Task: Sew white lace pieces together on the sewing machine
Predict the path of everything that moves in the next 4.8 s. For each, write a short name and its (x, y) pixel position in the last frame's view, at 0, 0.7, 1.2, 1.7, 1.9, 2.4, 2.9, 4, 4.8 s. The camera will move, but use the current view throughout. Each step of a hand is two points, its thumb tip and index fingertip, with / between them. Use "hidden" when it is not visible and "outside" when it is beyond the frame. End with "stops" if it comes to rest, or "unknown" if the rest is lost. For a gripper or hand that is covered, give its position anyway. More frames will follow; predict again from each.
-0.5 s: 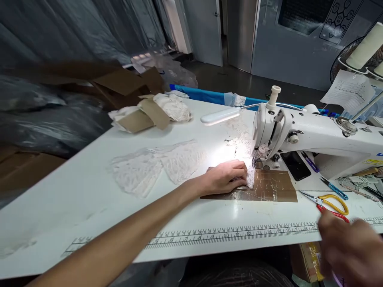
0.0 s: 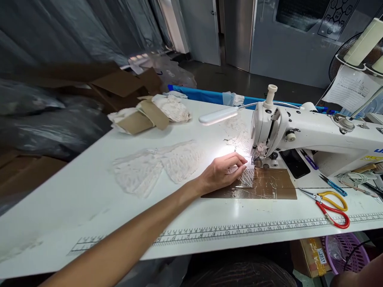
white lace piece: (247, 172) (247, 172) (247, 174) (249, 174) (248, 174) (248, 174) (248, 174) (243, 167) (241, 165)
left hand: (245, 166)/(241, 172) (243, 169)/(244, 173) (245, 174)/(249, 173) (248, 178)/(249, 180) (248, 178)/(245, 181) (247, 180)/(244, 185) (246, 183)/(244, 187) (242, 181)/(250, 174) (246, 180)/(249, 168)

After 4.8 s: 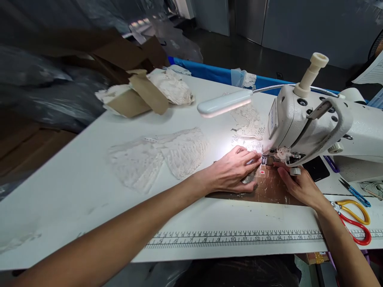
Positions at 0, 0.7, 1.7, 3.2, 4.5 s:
white lace piece: (251, 162) (252, 158) (253, 142) stops
white lace piece: (161, 155) (161, 155) (167, 153) (256, 224) (248, 186)
left hand: (256, 180)/(260, 166) (258, 172)/(258, 162) (184, 140)/(179, 149) (237, 197)/(249, 187) (246, 177)/(247, 159)
right hand: (280, 169)/(273, 171) (277, 173)/(272, 167) (274, 177)/(271, 167) (272, 236)/(273, 227) (267, 174)/(262, 171)

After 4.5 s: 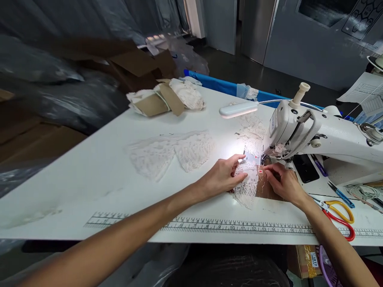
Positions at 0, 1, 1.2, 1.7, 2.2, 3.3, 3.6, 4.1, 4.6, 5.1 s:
left hand: (246, 173)/(247, 159) (243, 169)/(241, 155) (245, 168)/(241, 155) (243, 171)/(242, 159) (244, 170)/(241, 160) (252, 178)/(251, 178) (250, 179)/(250, 174) (252, 178)/(254, 169) (253, 173)/(257, 168) (253, 173)/(257, 168)
right hand: (264, 171)/(260, 170) (262, 177)/(254, 169) (263, 180)/(254, 171) (261, 189)/(250, 182) (262, 187)/(252, 180) (261, 187)/(251, 180) (260, 188)/(251, 181) (260, 186)/(254, 179) (263, 183)/(257, 175) (263, 182)/(257, 176)

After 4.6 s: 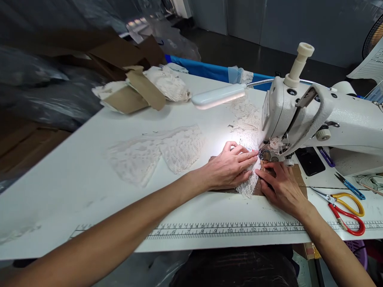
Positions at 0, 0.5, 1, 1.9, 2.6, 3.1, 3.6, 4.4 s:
white lace piece: (248, 174) (249, 173) (250, 172) (252, 168) (253, 168) stops
left hand: (251, 169)/(255, 163) (251, 170)/(256, 163) (251, 169)/(256, 163) (254, 161)/(254, 157) (250, 178)/(253, 177) (253, 175)/(250, 180) (254, 177)/(254, 179) (253, 178)/(252, 181)
right hand: (262, 180)/(255, 171) (263, 179)/(255, 172) (262, 178)/(256, 171) (262, 172)/(257, 161) outside/(333, 264) unknown

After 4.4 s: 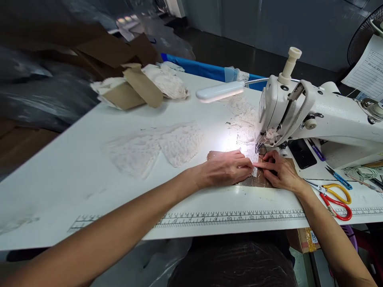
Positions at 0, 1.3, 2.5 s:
white lace piece: (252, 163) (247, 157) (244, 152)
left hand: (249, 170)/(248, 175) (249, 172)/(252, 162) (251, 171)/(253, 151)
right hand: (264, 170)/(252, 166) (260, 167)/(252, 159) (268, 156)/(264, 154)

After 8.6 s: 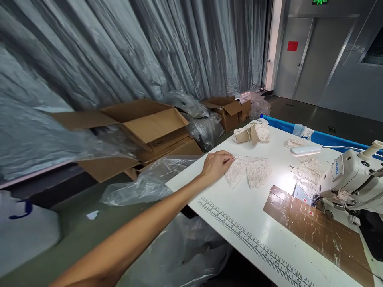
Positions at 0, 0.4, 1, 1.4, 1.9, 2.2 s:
white lace piece: (245, 170) (248, 184) (311, 226) (316, 225) (296, 218) (292, 218)
left hand: (233, 159)/(234, 161) (263, 189)/(263, 189) (293, 201)/(299, 196) (304, 231)/(307, 221) (306, 213)/(299, 194) (294, 208)/(293, 195)

